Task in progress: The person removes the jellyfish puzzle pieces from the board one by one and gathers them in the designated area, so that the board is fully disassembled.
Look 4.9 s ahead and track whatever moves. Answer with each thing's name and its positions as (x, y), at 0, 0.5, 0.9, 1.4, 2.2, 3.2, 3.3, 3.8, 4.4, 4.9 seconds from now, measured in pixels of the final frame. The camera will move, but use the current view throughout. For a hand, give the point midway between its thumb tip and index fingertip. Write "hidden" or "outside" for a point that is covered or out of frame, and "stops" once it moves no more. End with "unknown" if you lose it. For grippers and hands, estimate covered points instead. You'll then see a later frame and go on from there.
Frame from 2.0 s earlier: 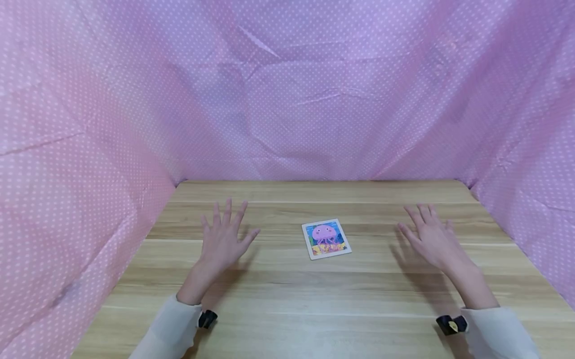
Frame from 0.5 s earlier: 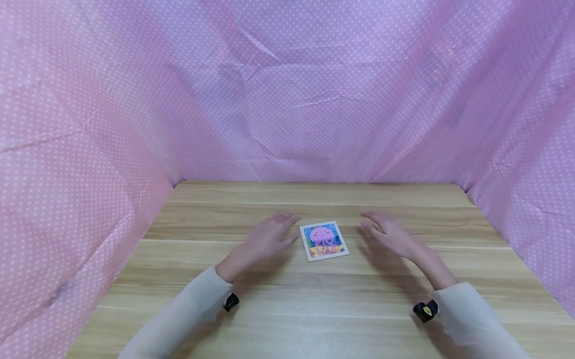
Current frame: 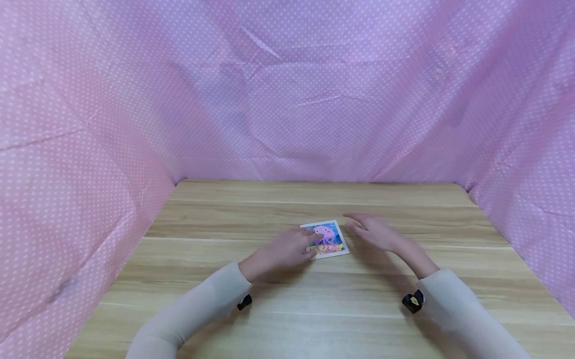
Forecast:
left hand: (319, 246) (321, 255) (320, 254) stops
right hand: (345, 220) (328, 224) (317, 226) (313, 227) (313, 232) (314, 233) (314, 233) (315, 233) (312, 230) (319, 223)

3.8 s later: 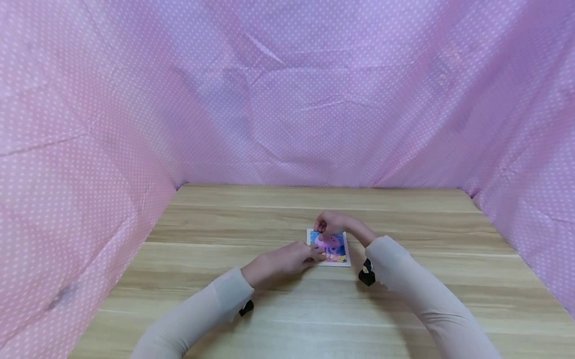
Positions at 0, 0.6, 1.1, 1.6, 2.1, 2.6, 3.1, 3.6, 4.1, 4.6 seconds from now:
light blue corner puzzle piece with pink tip: (315, 236) (315, 235) (321, 231) (344, 227) (356, 232) (357, 235) stops
right hand: (318, 238) (315, 235) (321, 228) (344, 225) (357, 229) (358, 233) (356, 228) (339, 229) (322, 233) (317, 239)

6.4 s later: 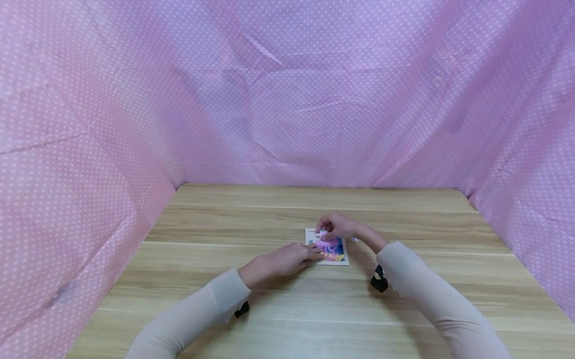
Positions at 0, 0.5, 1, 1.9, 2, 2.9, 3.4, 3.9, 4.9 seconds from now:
pink jellyfish face puzzle piece: (323, 234) (323, 234) (323, 234) (323, 234) (323, 234) (324, 234) (324, 234) (323, 233) (333, 226)
right hand: (318, 238) (319, 237) (321, 238) (323, 237) (323, 236) (324, 235) (324, 235) (323, 235) (333, 225)

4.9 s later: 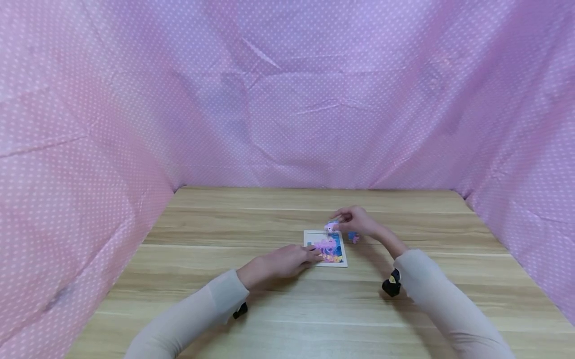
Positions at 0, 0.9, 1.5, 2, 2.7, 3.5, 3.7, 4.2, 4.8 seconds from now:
pink jellyfish face puzzle piece: (332, 227) (364, 226) (371, 237) stops
right hand: (331, 226) (367, 225) (375, 235) (374, 238) (365, 227) (338, 229) (332, 230) (328, 237) (328, 239)

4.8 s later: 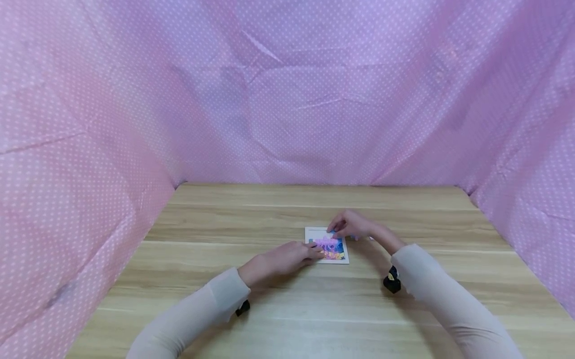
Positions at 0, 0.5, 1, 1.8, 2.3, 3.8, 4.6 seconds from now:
blue corner puzzle piece with pink edge: (335, 234) hidden hidden (336, 232) (335, 233) (363, 224) (389, 233)
right hand: (330, 236) (328, 235) (329, 234) (333, 238) (331, 240) (364, 223) (391, 231)

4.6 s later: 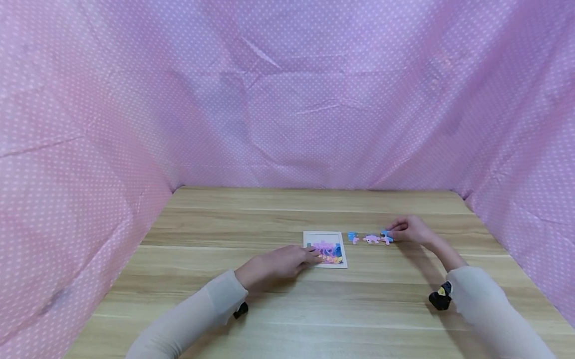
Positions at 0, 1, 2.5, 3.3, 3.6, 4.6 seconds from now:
right hand: (389, 234) (384, 230) (336, 241) (329, 252) stops

